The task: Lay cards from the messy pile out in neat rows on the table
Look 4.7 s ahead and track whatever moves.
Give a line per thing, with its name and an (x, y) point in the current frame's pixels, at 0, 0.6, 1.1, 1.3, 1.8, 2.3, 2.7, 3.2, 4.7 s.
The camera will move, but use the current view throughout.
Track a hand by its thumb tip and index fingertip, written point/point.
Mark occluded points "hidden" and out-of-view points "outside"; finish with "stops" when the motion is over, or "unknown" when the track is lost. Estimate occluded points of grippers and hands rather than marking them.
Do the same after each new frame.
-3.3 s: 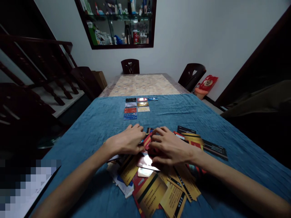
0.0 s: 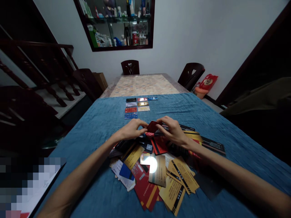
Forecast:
red card with white text: (152, 127) (155, 125) (153, 125) (154, 126) (153, 125) (150, 124) (150, 123) (150, 121) (131, 108)
left hand: (147, 130)/(151, 130) (151, 126)/(153, 126) (145, 125)/(150, 124) (145, 126)/(150, 124) (145, 126)/(148, 125) (143, 125)/(144, 124) (143, 124)/(145, 118) (143, 125)/(145, 118) (126, 113)/(128, 111)
right hand: (157, 125)/(155, 125) (156, 128)/(155, 126) (160, 126)/(154, 124) (160, 125)/(154, 123) (157, 127)/(153, 122) (156, 129)/(153, 120) (157, 128)/(154, 119) (156, 126)/(154, 117) (137, 111)/(136, 109)

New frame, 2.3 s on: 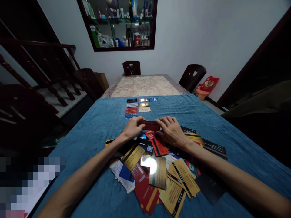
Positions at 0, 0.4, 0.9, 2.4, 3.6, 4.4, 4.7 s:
red card with white text: (151, 125) (151, 124) (151, 122) (131, 108) stops
left hand: (144, 126)/(145, 125) (144, 125)/(146, 119) (144, 126)/(146, 118) (127, 113)/(129, 112) (128, 114)/(127, 114) (126, 113)/(127, 115) unknown
right hand: (157, 130)/(154, 121) (158, 129)/(155, 120) (157, 128)/(155, 118) (138, 112)/(137, 109) (137, 113)/(137, 111) (138, 112)/(137, 110) (140, 110)/(139, 110)

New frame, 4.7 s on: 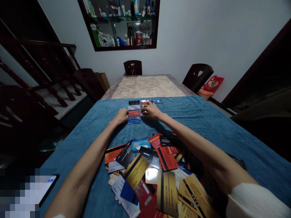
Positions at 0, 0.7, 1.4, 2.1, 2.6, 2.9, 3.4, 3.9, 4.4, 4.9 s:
black card with white text: (167, 141) (167, 141) (167, 139) (166, 137) (163, 137) (163, 137) (162, 134) (160, 129) (159, 127) (160, 124)
right hand: (143, 113)/(142, 113) (162, 121)/(161, 122) (158, 137)/(156, 135) (171, 140)/(168, 134) (165, 141)/(162, 136) (168, 142)/(164, 135) (170, 138)/(165, 135) (168, 131)/(164, 130) (166, 129)/(161, 124) (166, 124)/(164, 124)

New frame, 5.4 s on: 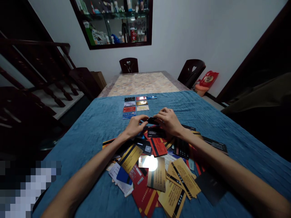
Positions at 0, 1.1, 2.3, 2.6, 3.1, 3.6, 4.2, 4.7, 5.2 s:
black card with white text: (152, 121) (147, 120) (142, 116) (140, 114) (133, 107) (129, 100) stops
left hand: (147, 122)/(150, 120) (140, 126)/(145, 116) (138, 123)/(140, 113) (136, 120)/(138, 111) (129, 114)/(132, 107) (126, 105)/(128, 100) (125, 102)/(127, 99) (126, 102)/(128, 101) (126, 102)/(128, 102)
right hand: (155, 119)/(153, 118) (154, 124)/(150, 115) (150, 120)/(145, 112) (147, 118)/(143, 111) (140, 112)/(137, 105) (135, 104)/(133, 99) (134, 101)/(132, 97) (134, 101)/(133, 99) (135, 101)/(133, 99)

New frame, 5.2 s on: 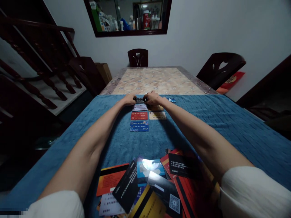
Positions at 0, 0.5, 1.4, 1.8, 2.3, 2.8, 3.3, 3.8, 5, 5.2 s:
light blue card: (150, 170) (150, 170) (150, 170) (150, 170) (148, 167) (145, 158) (145, 158) (146, 157) (145, 143) (145, 143)
left hand: (134, 103)/(136, 103) (133, 104)/(137, 100) (144, 127)/(149, 123) (147, 150)/(152, 143) (144, 169)/(147, 157) (142, 157)/(145, 150) (141, 165)/(145, 152) (141, 161)/(142, 155) (134, 146)/(140, 148) (135, 145)/(141, 145)
right hand: (146, 103)/(143, 100) (150, 101)/(147, 98) (165, 124)/(159, 120) (156, 149)/(149, 144) (155, 163)/(150, 159) (153, 165)/(147, 156) (150, 168)/(146, 153) (152, 163)/(148, 154) (157, 143)/(149, 137) (157, 144)/(149, 138)

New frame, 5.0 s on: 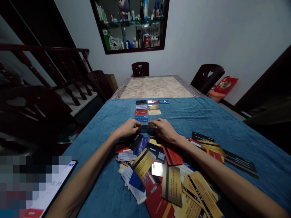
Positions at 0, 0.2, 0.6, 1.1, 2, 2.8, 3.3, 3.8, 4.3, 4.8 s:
light blue card: (145, 126) (145, 126) (146, 126) (146, 125) (148, 124) (155, 119) (161, 113) (165, 107) stops
left hand: (138, 129)/(142, 131) (138, 128)/(142, 130) (140, 126)/(143, 129) (140, 124)/(144, 124) (142, 123)/(146, 123) (150, 126)/(154, 113) (158, 118)/(161, 109) (162, 112)/(163, 106) (162, 109)/(162, 104) (161, 109)/(162, 105)
right hand: (153, 128)/(148, 124) (153, 128)/(148, 125) (153, 130)/(148, 121) (154, 129)/(149, 119) (156, 124)/(150, 118) (163, 123)/(160, 116) (167, 118)/(164, 111) (170, 112)/(168, 106) (170, 109)/(169, 106) (169, 108)/(168, 106)

